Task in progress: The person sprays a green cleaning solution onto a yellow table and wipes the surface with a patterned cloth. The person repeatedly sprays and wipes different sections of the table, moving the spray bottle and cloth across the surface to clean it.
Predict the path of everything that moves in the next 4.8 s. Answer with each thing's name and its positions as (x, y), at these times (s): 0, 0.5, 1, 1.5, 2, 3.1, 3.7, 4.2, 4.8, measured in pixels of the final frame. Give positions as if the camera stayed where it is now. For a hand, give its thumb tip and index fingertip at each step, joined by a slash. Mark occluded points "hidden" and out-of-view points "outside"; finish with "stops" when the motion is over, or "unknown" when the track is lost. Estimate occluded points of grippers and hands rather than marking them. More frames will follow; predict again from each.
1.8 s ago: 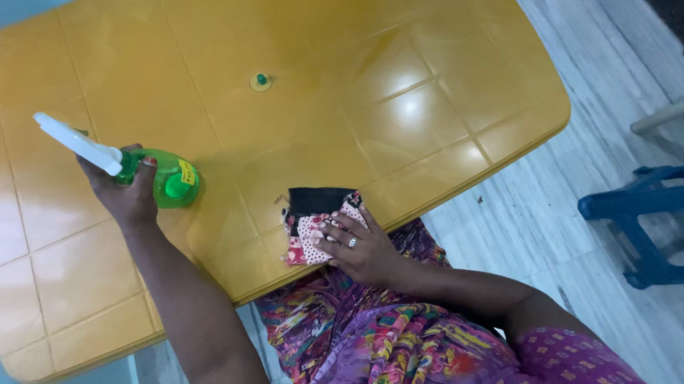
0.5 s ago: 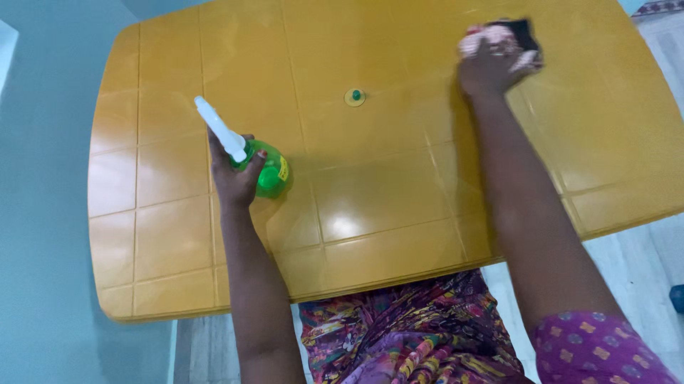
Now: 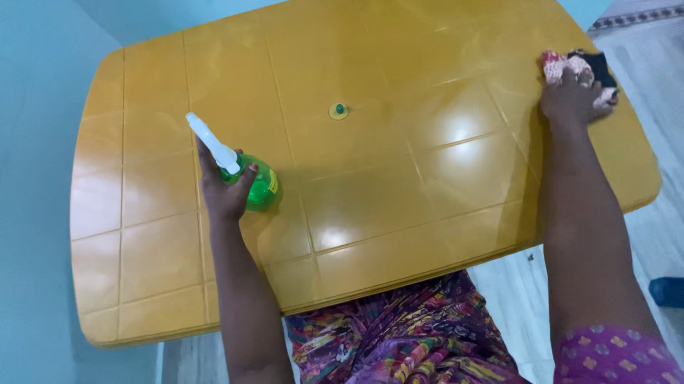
green spray bottle with white nozzle: (242, 174) (230, 174) (234, 166) (238, 167) (233, 173) (230, 166) (231, 157) (214, 162) (182, 191)
pink and black patterned cloth: (580, 80) (392, 212) (445, 213) (621, 176) (413, 201) hidden (380, 17) (430, 135) (251, 180)
left hand: (253, 166)/(198, 133) (238, 169)/(191, 138) (239, 161)/(195, 135) (248, 163)/(204, 135) (241, 168)/(194, 141) (247, 160)/(175, 131) (247, 157)/(185, 123) (233, 159)/(160, 131) (194, 179)/(125, 176)
right hand: (540, 80)/(555, 64) (418, 240)/(403, 225) (442, 248)/(444, 227) (596, 200)/(610, 180) (432, 230)/(422, 200) unknown

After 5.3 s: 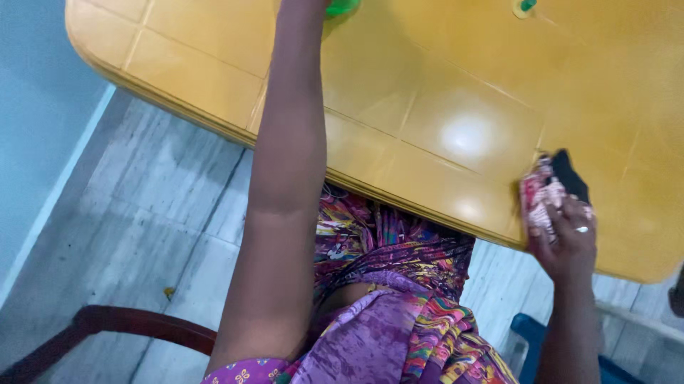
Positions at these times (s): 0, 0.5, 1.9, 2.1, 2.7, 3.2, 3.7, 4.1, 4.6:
green spray bottle with white nozzle: outside outside outside outside outside outside (369, 2) outside outside
pink and black patterned cloth: (554, 194) (397, 163) (550, 176) (420, 176) (657, 144) (587, 109) outside outside outside
right hand: (527, 224)/(542, 203) (379, 214)/(382, 183) (514, 192)/(531, 171) (418, 216)/(416, 193) (616, 148)/(637, 135) (572, 144)/(564, 124) outside outside (672, 195)/outside

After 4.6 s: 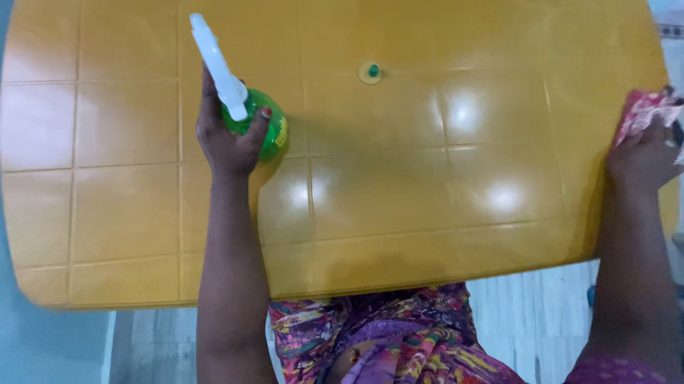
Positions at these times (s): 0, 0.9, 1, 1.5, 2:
green spray bottle with white nozzle: (245, 111) (241, 116) (242, 117) (240, 131) (208, 136)
pink and black patterned cloth: (654, 124) (617, 197) (532, 213) (646, 197) (350, 263)
left hand: (267, 110)/(207, 66) (253, 115)/(197, 77) (254, 118)/(183, 79) (251, 123)/(179, 86) (218, 124)/(152, 88)
right hand: (641, 151)/(659, 133) (567, 219)/(591, 201) (495, 243)/(510, 222) (613, 214)/(636, 196) (375, 296)/(355, 276)

